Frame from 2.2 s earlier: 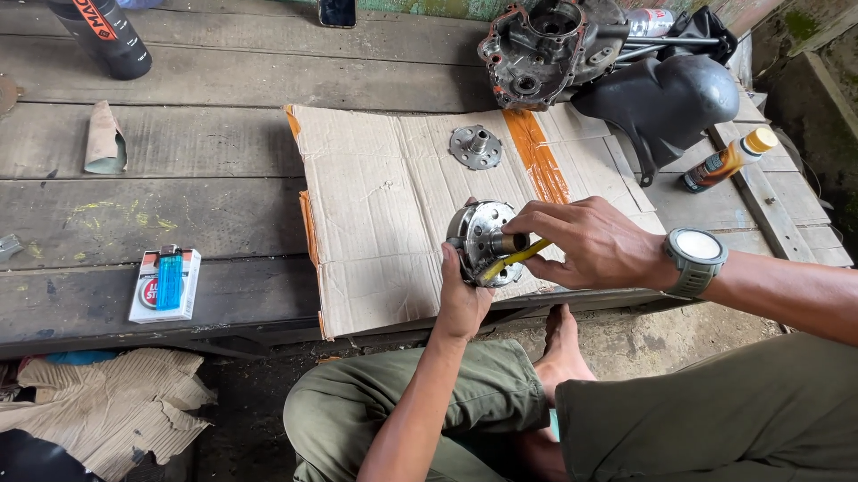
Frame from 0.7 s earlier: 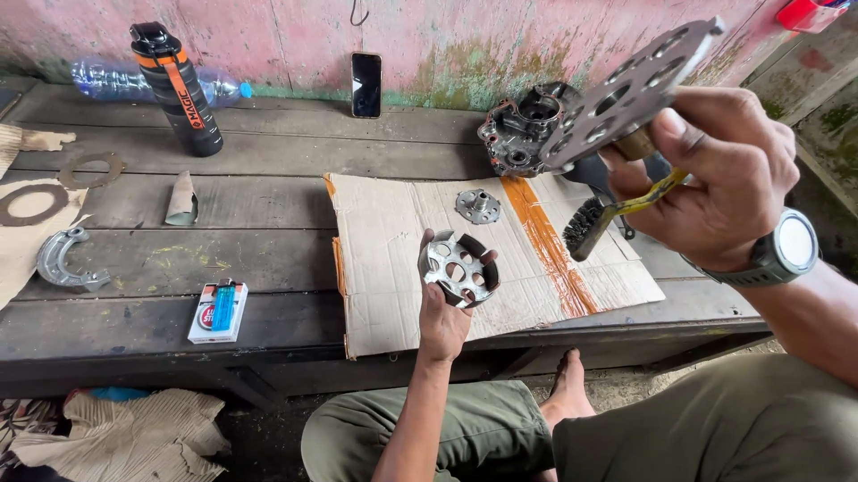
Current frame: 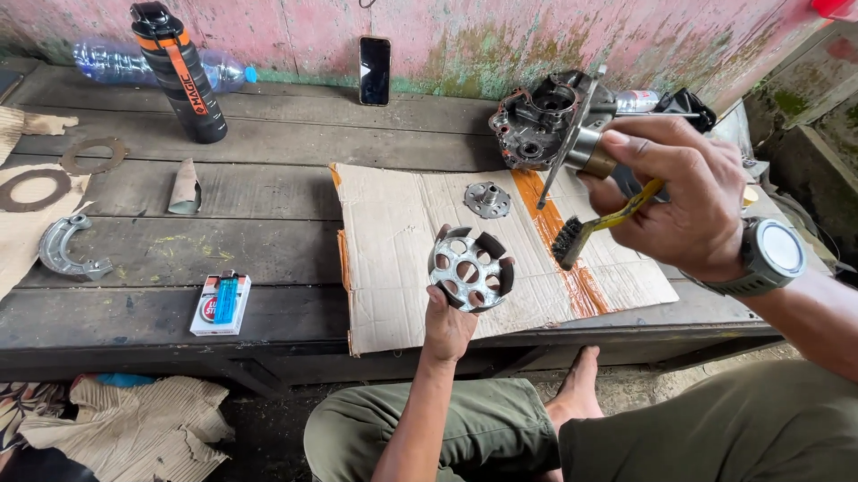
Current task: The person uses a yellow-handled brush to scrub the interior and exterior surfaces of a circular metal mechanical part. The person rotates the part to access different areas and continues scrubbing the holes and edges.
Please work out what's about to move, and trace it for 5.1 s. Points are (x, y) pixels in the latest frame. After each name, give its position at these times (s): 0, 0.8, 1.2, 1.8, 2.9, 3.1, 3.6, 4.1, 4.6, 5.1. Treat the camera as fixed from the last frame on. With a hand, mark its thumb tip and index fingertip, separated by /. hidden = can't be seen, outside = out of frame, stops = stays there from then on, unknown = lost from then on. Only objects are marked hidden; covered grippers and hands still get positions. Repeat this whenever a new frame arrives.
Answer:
yellow-handled wire brush: (622, 216) (678, 197) (583, 295) (569, 301) (570, 245) (543, 260) (539, 256) (532, 265) (581, 211) (549, 254)
round metal clutch basket with holes: (471, 270) (502, 279) (494, 283) (495, 284) (502, 282) (503, 282) (509, 289) (508, 283) (495, 274) (505, 278)
perforated metal disc with tubular hub: (574, 139) (666, 108) (531, 270) (524, 278) (504, 282) (507, 283) (513, 291) (512, 285) (497, 274) hidden
left hand: (431, 288)/(451, 229) (450, 287)/(490, 239) (470, 281)/(506, 239) (478, 289)/(504, 239) (459, 285)/(492, 240) (459, 281)/(495, 240) (457, 287)/(498, 243) (465, 286)/(502, 240) (460, 275)/(483, 235) (551, 308)/(481, 248)
right hand: (594, 184)/(616, 143) (656, 158)/(710, 133) (561, 275)/(547, 261) (564, 288)/(537, 271) (578, 255)/(568, 239) (559, 267)/(553, 259) (556, 257)/(562, 261) (550, 268)/(557, 273) (589, 215)/(584, 210) (531, 281)/(545, 273)

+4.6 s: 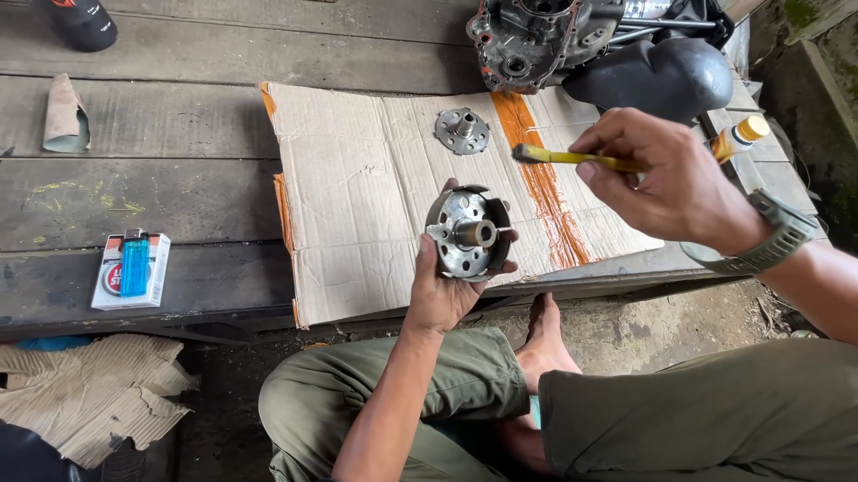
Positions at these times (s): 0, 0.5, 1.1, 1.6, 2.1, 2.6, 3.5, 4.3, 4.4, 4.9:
yellow-handled wire brush: (576, 158) (533, 208) (562, 173) (570, 170) (563, 190) (547, 204) (552, 217) (564, 180) (546, 209) (558, 178)
round metal clutch basket with holes: (468, 233) (480, 236) (513, 222) (504, 238) (502, 235) (506, 238) (514, 237) (506, 238) (507, 236) (500, 233)
left hand: (425, 236)/(456, 184) (532, 273)/(453, 197) (483, 231)/(472, 189) (500, 246)/(503, 234) (508, 257)/(502, 239) (509, 259)/(512, 243) (519, 257)/(515, 241) (509, 260)/(510, 238) (511, 258)/(513, 240) (499, 252)/(503, 228)
right hand: (586, 165)/(581, 156) (511, 243)/(527, 230) (539, 215)/(552, 202) (555, 198)/(563, 185) (559, 198)/(560, 186) (550, 208)/(552, 203) (557, 224)/(565, 224) (572, 179)/(580, 185) (553, 214)/(560, 214) (559, 183)/(574, 180)

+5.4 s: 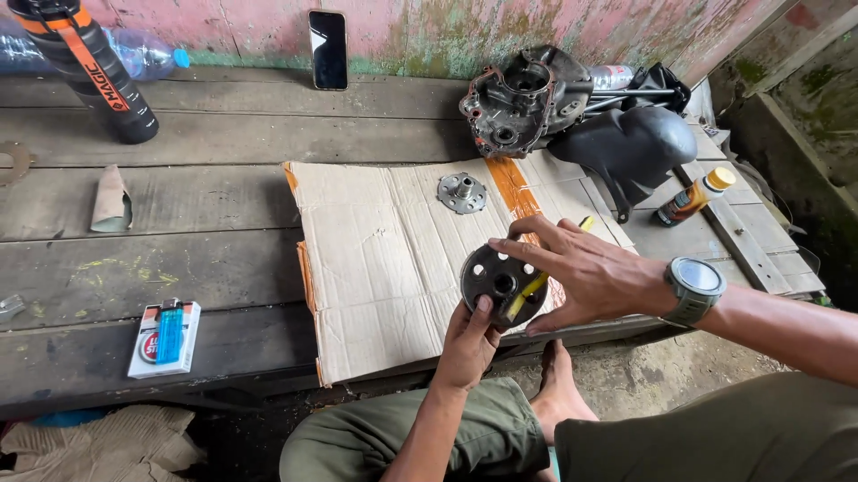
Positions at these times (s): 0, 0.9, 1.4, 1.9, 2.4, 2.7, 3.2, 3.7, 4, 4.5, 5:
yellow-handled wire brush: (535, 284) (541, 287) (539, 290) (539, 296) (535, 292) (535, 294) (536, 296) (535, 295) (536, 296) (542, 299) (546, 302)
left hand: (489, 290)/(504, 287) (494, 293)/(499, 276) (507, 303)/(507, 283) stops
right hand: (528, 335)/(492, 246) (531, 338)/(492, 243) (531, 344)/(484, 251) (533, 345)/(476, 256) (528, 344)/(474, 249) (534, 335)/(473, 250) (521, 346)/(475, 249) (520, 346)/(478, 250) (521, 348)/(477, 248) (525, 351)/(482, 250) (527, 356)/(489, 249)

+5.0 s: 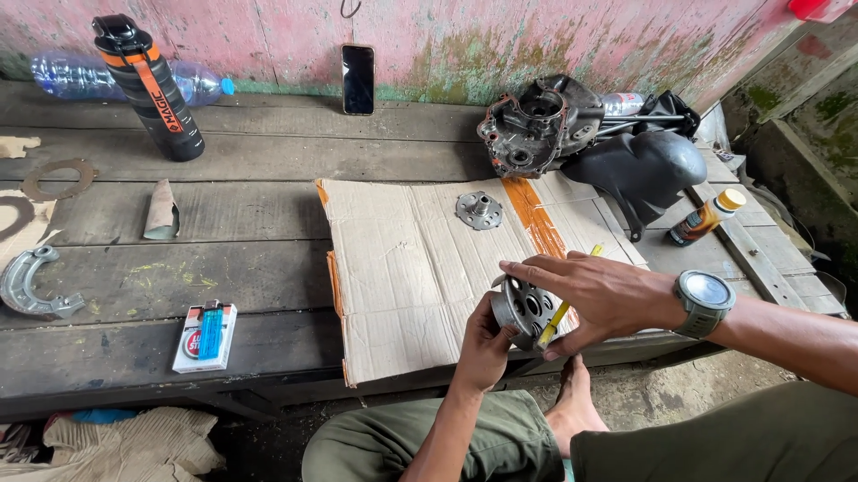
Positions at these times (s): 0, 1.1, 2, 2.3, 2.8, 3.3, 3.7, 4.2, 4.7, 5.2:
yellow-handled wire brush: (560, 312) (555, 265) (530, 291) (527, 290) (520, 286) (508, 285) (521, 277) (584, 251) (591, 264) (610, 288)
round metal clutch basket with holes: (524, 309) (510, 300) (510, 307) (508, 305) (512, 308) (504, 307) (514, 293) (512, 291) (537, 305) (562, 319)
left hand: (521, 315)/(522, 310) (512, 315)/(501, 295) (499, 310)/(508, 285) (503, 311)/(505, 280) (504, 317)/(505, 300) (439, 301)/(493, 286) (512, 308)/(513, 294) (512, 314)/(501, 295) (521, 319)/(513, 295) (545, 328)/(539, 313)
right hand: (542, 362)/(506, 261) (549, 282)/(537, 249) (530, 296)/(537, 294) (537, 297)/(539, 292) (514, 352)/(494, 270) (515, 349)/(484, 272) (523, 337)/(491, 257) (568, 269)/(568, 249) (578, 277)/(590, 272) (600, 301)/(611, 296)

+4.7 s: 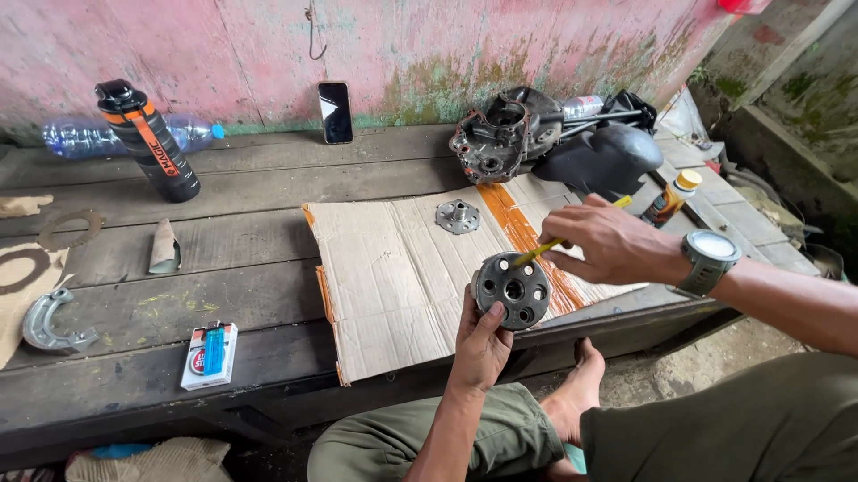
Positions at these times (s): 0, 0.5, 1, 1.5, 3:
yellow-handled wire brush: (551, 244) (571, 263) (558, 257) (540, 255) (544, 263)
round metal clutch basket with holes: (512, 291) (534, 299) (527, 298) (516, 297) (514, 298)
left hand: (499, 305)/(490, 284) (520, 310)/(513, 296) (512, 309)/(505, 299) (497, 310)/(489, 301) (485, 309)/(486, 300)
right hand: (541, 257)/(552, 252) (562, 276)/(573, 270) (553, 266)/(560, 264) (540, 263)/(546, 261) (534, 276)/(546, 270)

